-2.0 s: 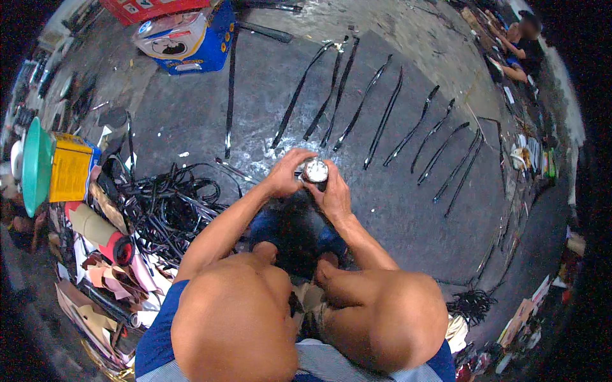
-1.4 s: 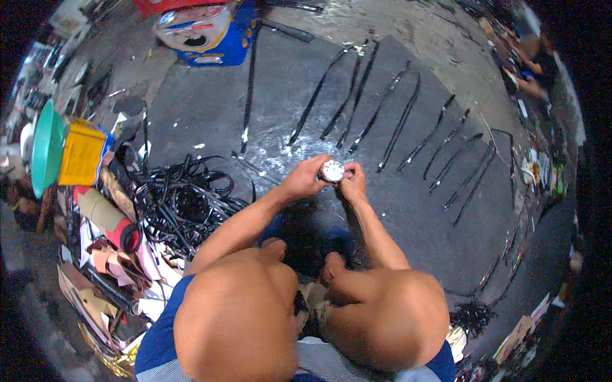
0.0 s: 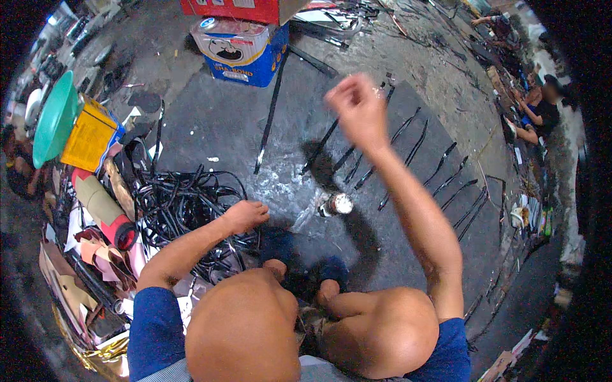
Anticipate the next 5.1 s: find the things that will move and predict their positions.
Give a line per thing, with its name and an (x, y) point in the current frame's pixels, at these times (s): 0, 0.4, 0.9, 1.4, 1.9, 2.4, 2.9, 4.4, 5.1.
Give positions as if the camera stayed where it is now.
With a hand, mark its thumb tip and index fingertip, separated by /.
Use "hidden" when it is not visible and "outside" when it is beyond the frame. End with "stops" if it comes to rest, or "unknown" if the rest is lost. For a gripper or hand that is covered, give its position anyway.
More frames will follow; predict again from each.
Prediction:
glue bottle with white end: (338, 204) (338, 204) (338, 204) (338, 204) (358, 191) (378, 205) (331, 202) (338, 205) (308, 197)
black strap: hidden (287, 216) (275, 236) (309, 211) (299, 207) (308, 209) (309, 199) (427, 237) (512, 263)
left hand: (254, 225)/(264, 217) (279, 227)/(278, 218) (215, 249)/(214, 237) (298, 217)/(300, 209) (306, 208)/(315, 198) (308, 208)/(311, 207) (312, 204)/(315, 191) (337, 216)/(343, 196) (186, 172)/(179, 170)
right hand: (330, 95)/(338, 92) (291, 219)/(289, 217) (329, 235)/(332, 244) (336, 219)/(340, 219) (350, 195)/(363, 188) (373, 205)/(387, 202) (329, 214)/(344, 197) (510, 268)/(516, 251) (508, 277)/(506, 278)

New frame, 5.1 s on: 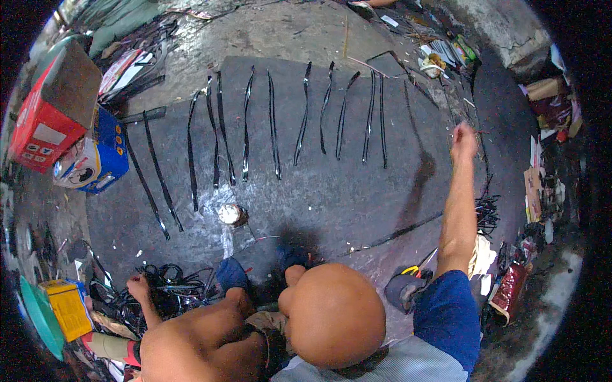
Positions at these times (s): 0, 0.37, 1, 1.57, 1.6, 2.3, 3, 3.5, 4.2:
glue bottle with white end: (231, 215) (231, 215) (252, 190) (264, 193) (269, 189) (239, 208) (239, 209) (240, 207) (232, 213)
black strap: (449, 110) (410, 130) stops
black strap: hidden (97, 300) (218, 235) (231, 240) (234, 238) (224, 222) (208, 258) (270, 198) (419, 75)
left hand: (139, 276)/(134, 278) (104, 307)/(106, 311) (212, 249)/(210, 236) (233, 249)/(233, 233) (232, 246)/(232, 232) (228, 223)/(224, 203) (239, 218)/(231, 202) (240, 217)/(233, 201) (157, 266)/(147, 270)
right hand: (460, 123)/(459, 125) (335, 189)/(336, 186) (238, 205)/(249, 184) (249, 207)/(261, 186) (252, 203)/(266, 183) (235, 221)/(235, 195) (252, 201)/(252, 199) (377, 155)/(365, 132) (470, 56)/(476, 61)

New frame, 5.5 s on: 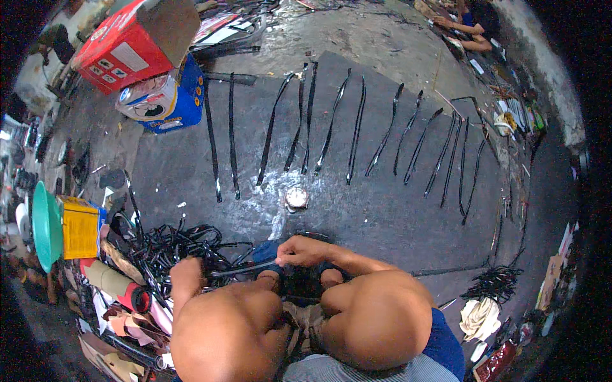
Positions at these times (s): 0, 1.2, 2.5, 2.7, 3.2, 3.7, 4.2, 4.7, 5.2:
black strap: (241, 269) (276, 214) (234, 244) (240, 243) (383, 190) (415, 110) (380, 110) (373, 122) (373, 122)
black strap: hidden hidden hidden hidden hidden hidden hidden (108, 242) (254, 202)
left hand: (208, 272)/(206, 265) (281, 219)/(285, 206) (301, 206)/(296, 187) (306, 203)/(306, 186) (302, 206)/(302, 185) (188, 220)/(167, 209) (164, 237)/(161, 235) (119, 253)/(116, 251) (248, 241)/(249, 231)
right hand: (276, 262)/(281, 264) (293, 197)/(310, 179) (312, 197)/(313, 190) (322, 192)/(324, 185) (484, 182)/(475, 153) (467, 43)/(473, 46) (386, 142)/(388, 144) (352, 178)/(360, 172) (297, 204)/(307, 186)

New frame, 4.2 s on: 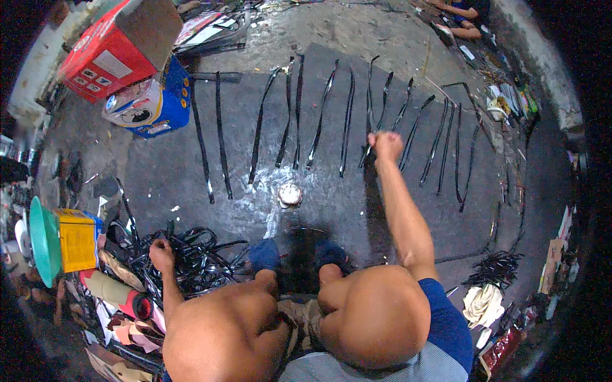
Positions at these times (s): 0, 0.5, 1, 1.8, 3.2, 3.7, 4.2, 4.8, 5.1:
glue bottle with white end: (290, 196) (290, 196) (295, 189) (312, 185) (290, 198) (290, 195) (297, 194) (279, 197) (279, 197)
black strap: (369, 100) (362, 113) stops
black strap: hidden (105, 252) (249, 201) (261, 201) (313, 195) (311, 190) (360, 187) (505, 123) (513, 186)
left hand: (160, 242)/(157, 241) (116, 263)/(114, 261) (243, 242)/(243, 231) (260, 213)/(256, 208) (295, 204)/(290, 187) (291, 203)/(290, 186) (294, 203)/(294, 186) (159, 216)/(147, 223) (160, 226)/(154, 229)
right hand: (377, 132)/(379, 134) (345, 171)/(352, 164) (289, 201)/(299, 182) (309, 189)/(321, 171) (302, 204)/(302, 185) (311, 189)/(320, 184) (480, 174)/(476, 144) (550, 122)/(555, 128) (521, 202)/(517, 208)

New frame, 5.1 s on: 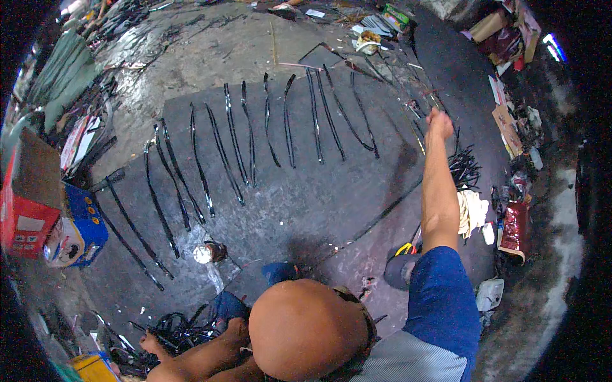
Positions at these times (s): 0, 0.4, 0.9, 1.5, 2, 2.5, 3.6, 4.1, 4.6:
glue bottle with white end: (208, 253) (208, 253) (215, 240) (221, 225) (216, 233) (212, 247) (211, 243) (206, 251) (206, 251)
black strap: (411, 100) (377, 123) stops
black strap: hidden (140, 323) (209, 266) (217, 273) (220, 251) (206, 295) (206, 191) (98, 121) (138, 211)
left hand: (147, 330)/(145, 336) (140, 323)/(137, 322) (204, 275)/(202, 266) (208, 289)/(208, 263) (210, 256)/(212, 255) (222, 252)/(206, 237) (220, 255)/(202, 237) (193, 331)/(177, 337) (199, 329)/(191, 328)
right hand: (432, 106)/(431, 114) (317, 184)/(318, 181) (216, 250)/(212, 232) (219, 236)/(225, 213) (217, 246)/(217, 223) (230, 239)/(221, 229) (170, 37)/(159, 29) (89, 87)/(92, 79) (172, 297)/(163, 292)

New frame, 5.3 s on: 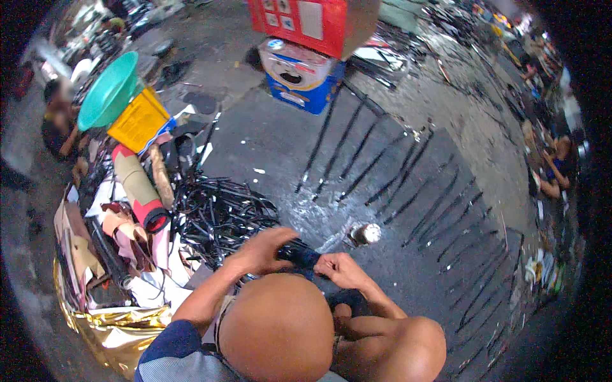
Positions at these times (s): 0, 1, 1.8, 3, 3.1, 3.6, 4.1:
glue bottle with white end: (364, 234) (379, 233) (364, 235) (367, 240) (364, 237) (351, 229) (351, 229)
black strap: (302, 260) (372, 237) (373, 229) (442, 278) (444, 280) (525, 291) (479, 343)
left hand: (284, 257)/(288, 241) (336, 243)/(348, 235) (355, 237)/(365, 222) (355, 244)/(371, 229) (356, 242)/(368, 226) (245, 177)/(231, 172) (245, 176)/(237, 172)
right hand: (316, 268)/(322, 274) (371, 233)/(390, 229) (355, 239)/(377, 228) (505, 307)/(505, 296) (527, 332)/(530, 317) unknown

